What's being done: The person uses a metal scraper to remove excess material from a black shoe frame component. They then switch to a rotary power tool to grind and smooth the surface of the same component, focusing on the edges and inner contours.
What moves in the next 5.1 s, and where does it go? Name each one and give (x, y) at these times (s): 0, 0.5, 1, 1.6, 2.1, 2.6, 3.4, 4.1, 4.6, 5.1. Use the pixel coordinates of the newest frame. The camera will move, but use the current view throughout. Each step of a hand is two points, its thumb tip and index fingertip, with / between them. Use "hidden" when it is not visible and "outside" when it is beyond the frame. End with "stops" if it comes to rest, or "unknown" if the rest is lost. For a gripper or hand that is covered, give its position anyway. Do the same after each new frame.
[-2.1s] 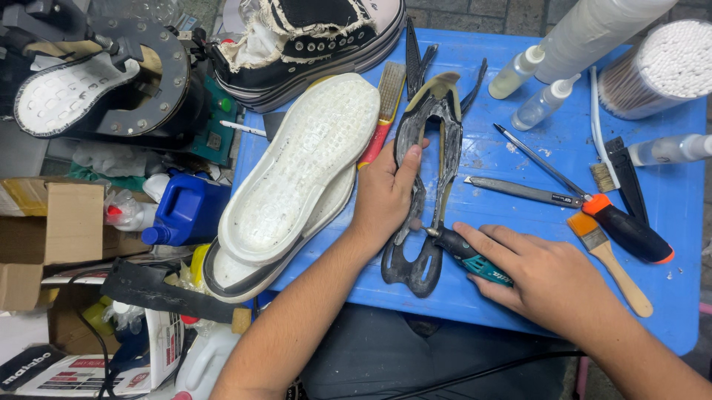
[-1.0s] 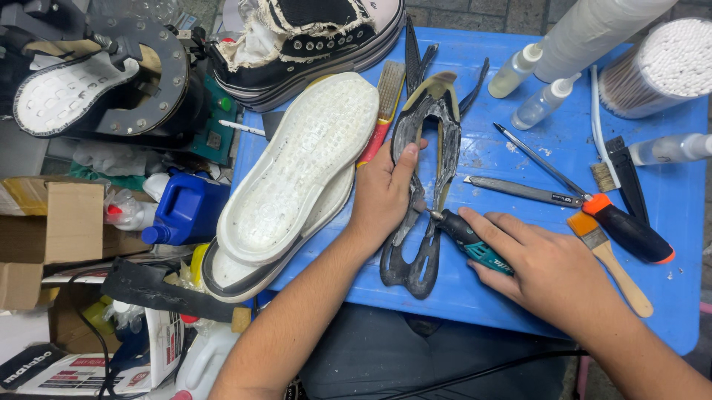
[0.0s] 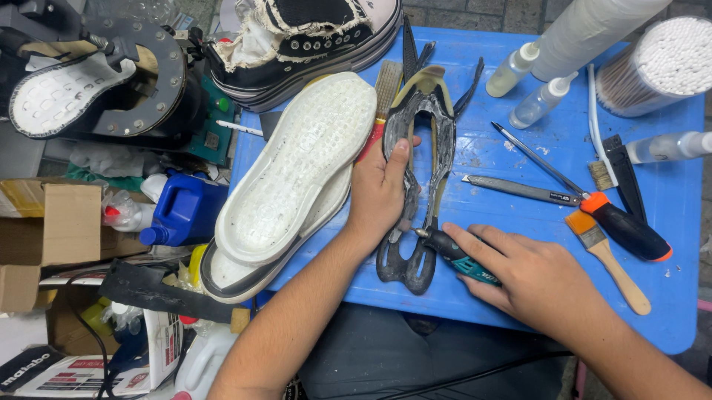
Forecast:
black shoe sole frame: (419, 178) (425, 167) (438, 179) (439, 177) (437, 176) stops
teal and black rotary tool: (474, 264) (495, 262) (510, 262) (504, 264) (501, 261) (496, 265) (492, 267) (490, 268) (490, 268) (487, 275)
left hand: (403, 140)/(416, 140) (416, 152)/(414, 129) (430, 195)/(418, 158) (429, 195)/(424, 184) (429, 191)/(420, 183) (429, 191)/(420, 182) (429, 189)/(423, 180) (427, 187)/(418, 179) stops
right hand: (466, 281)/(443, 226) (479, 280)/(468, 223) (493, 281)/(482, 218) (492, 284)/(472, 223) (496, 279)/(472, 219) (494, 285)/(466, 223) (488, 288)/(463, 224) (483, 290)/(457, 229) (482, 288)/(456, 226) (487, 295)/(449, 233)

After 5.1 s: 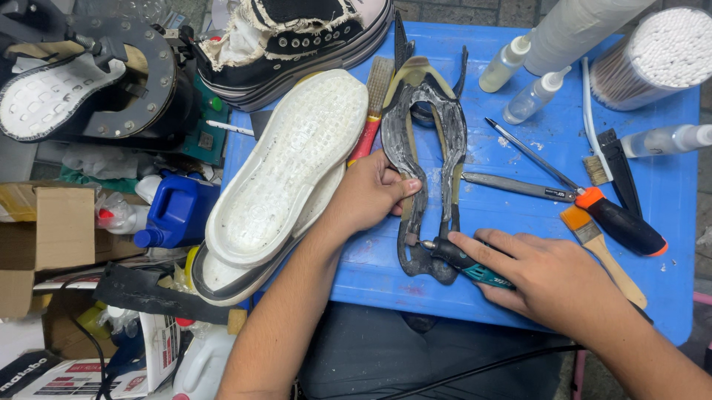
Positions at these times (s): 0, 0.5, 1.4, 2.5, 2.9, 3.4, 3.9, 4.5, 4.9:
black shoe sole frame: (427, 172) (427, 173) (430, 180) (418, 204) (420, 206) stops
teal and black rotary tool: (482, 272) (482, 270) (491, 267) (492, 207) (494, 203) (490, 208) (481, 213) (487, 209) (485, 215)
left hand: (419, 183)/(413, 176) (417, 182)/(412, 175) (416, 185)/(416, 181) (409, 166)/(420, 159) (419, 213)/(424, 161) (419, 216)/(423, 160) (418, 217)/(426, 161) (417, 217)/(424, 160) (413, 221)/(425, 165)
right hand: (483, 292)/(443, 230) (477, 290)/(450, 230) (481, 288)/(458, 226) (473, 227)/(480, 163) (474, 222)/(486, 159) (471, 224)/(479, 161) (465, 234)/(467, 170) (469, 226)/(476, 164) (471, 237)/(469, 173)

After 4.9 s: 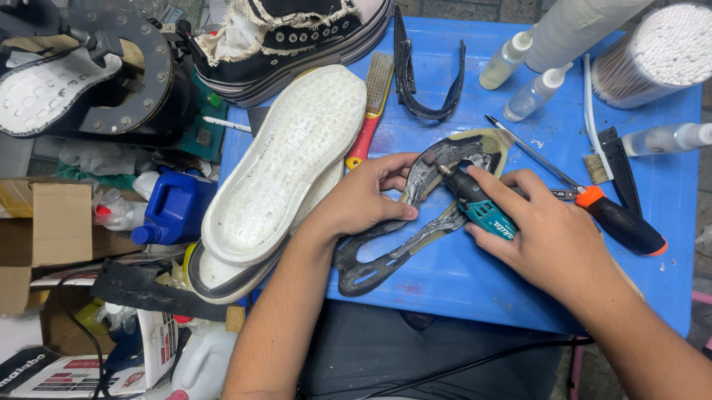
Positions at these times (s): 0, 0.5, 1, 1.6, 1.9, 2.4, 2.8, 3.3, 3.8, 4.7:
teal and black rotary tool: (487, 213) (481, 227) (484, 229) (484, 233) (487, 231) (485, 227) (482, 227) (481, 233) (485, 226) (483, 220)
left hand: (413, 219)/(427, 161) (412, 223)/(430, 168) (411, 227)/(432, 174) (411, 226)/(433, 176) (411, 226)/(428, 174) (411, 224)/(428, 173) (411, 223)/(427, 171) stops
right hand: (472, 236)/(471, 170) (466, 248)/(458, 179) (467, 251)/(460, 185) (470, 254)/(458, 191) (470, 252)/(464, 187) (467, 247)/(465, 179) (466, 245)/(462, 182) (465, 253)/(459, 186) (466, 245)/(469, 180) (467, 237)/(472, 177)

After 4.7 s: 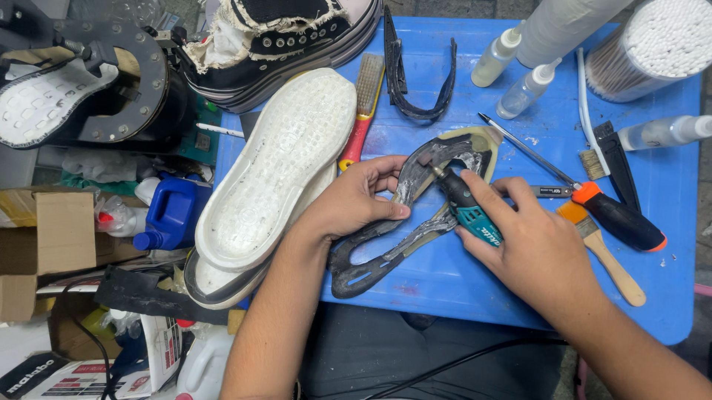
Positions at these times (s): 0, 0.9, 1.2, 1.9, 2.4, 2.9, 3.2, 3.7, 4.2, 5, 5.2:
black shoe sole frame: (418, 209) (416, 206) (416, 208) (418, 209) (417, 189) stops
teal and black rotary tool: (477, 219) (482, 212) (487, 208) (483, 224) (489, 212) (487, 209) (481, 214) (481, 212) (481, 212) (472, 228) (473, 225)
left hand: (409, 217)/(420, 167) (409, 215)/(419, 161) (409, 217)/(420, 163) (401, 232)/(420, 165) (399, 198)/(392, 172) (404, 201)/(403, 175) (403, 203)/(403, 175) stops
right hand: (462, 236)/(465, 176) (463, 230)/(478, 165) (467, 227)/(484, 161) (468, 247)/(455, 181) (475, 233)/(466, 169) (477, 229)/(459, 164) (473, 236)/(456, 175) (475, 234)/(455, 168) (474, 234)/(457, 169) (466, 249)/(445, 186) (468, 246)/(447, 183)

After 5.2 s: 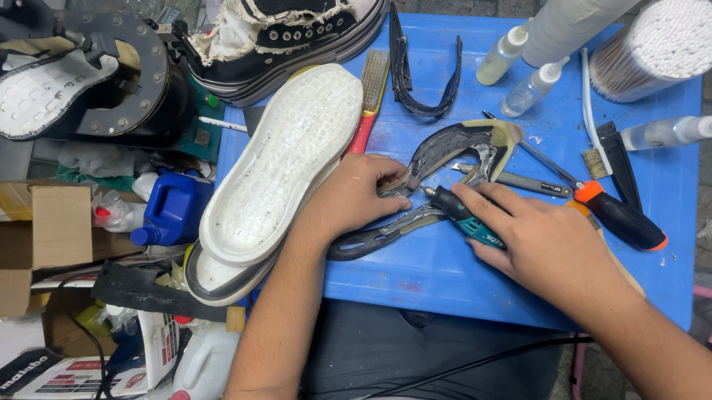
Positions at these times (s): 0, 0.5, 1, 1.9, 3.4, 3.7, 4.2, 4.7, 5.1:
teal and black rotary tool: (478, 227) (477, 226) (474, 232) (485, 222) (484, 219) (487, 218) (531, 216) (505, 208) (502, 202)
left hand: (409, 208)/(405, 174) (409, 208)/(404, 174) (410, 207)/(407, 175) (406, 204)/(404, 181) (408, 208)/(407, 176) (409, 205)/(404, 177) (416, 224)/(398, 192) (425, 193)/(415, 153) (414, 164)/(423, 141)
right hand: (473, 247)/(452, 184) (471, 246)/(454, 184) (462, 253)/(448, 192) (470, 243)/(465, 176) (464, 240)/(466, 171) (473, 241)/(472, 171) (504, 235)/(525, 167) (487, 233)/(489, 165) (485, 227)/(487, 160)

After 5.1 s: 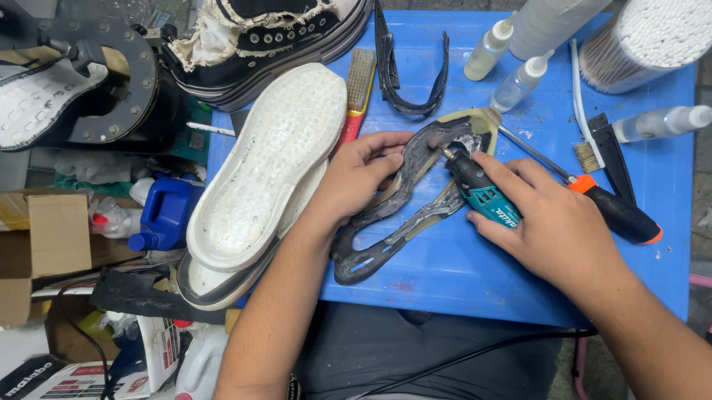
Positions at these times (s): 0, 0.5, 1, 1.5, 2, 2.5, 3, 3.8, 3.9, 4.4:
black shoe sole frame: (414, 194) (416, 195) (416, 196) (416, 197) (415, 198) (417, 199) (407, 186) (420, 206) (424, 209) (446, 224)
teal and black rotary tool: (492, 200) (488, 193) (484, 195) (473, 206) (475, 204) (472, 214) (516, 222) (550, 236) (554, 238) (563, 247)
left hand: (404, 163)/(413, 139) (408, 192)/(416, 141) (407, 193)/(416, 142) (408, 193)/(419, 144) (408, 194)/(418, 146) (407, 196)/(419, 144) (395, 179)/(409, 119) (364, 211)/(337, 208) (357, 201)/(328, 207) (431, 209)/(446, 178)
right hand: (475, 226)/(476, 158) (472, 214)/(478, 148) (470, 215)/(473, 150) (457, 227)/(458, 160) (463, 226)/(459, 159) (460, 238)/(449, 169) (487, 248)/(492, 174) (522, 253)/(540, 183) (524, 255)/(541, 183) (533, 263)/(549, 190)

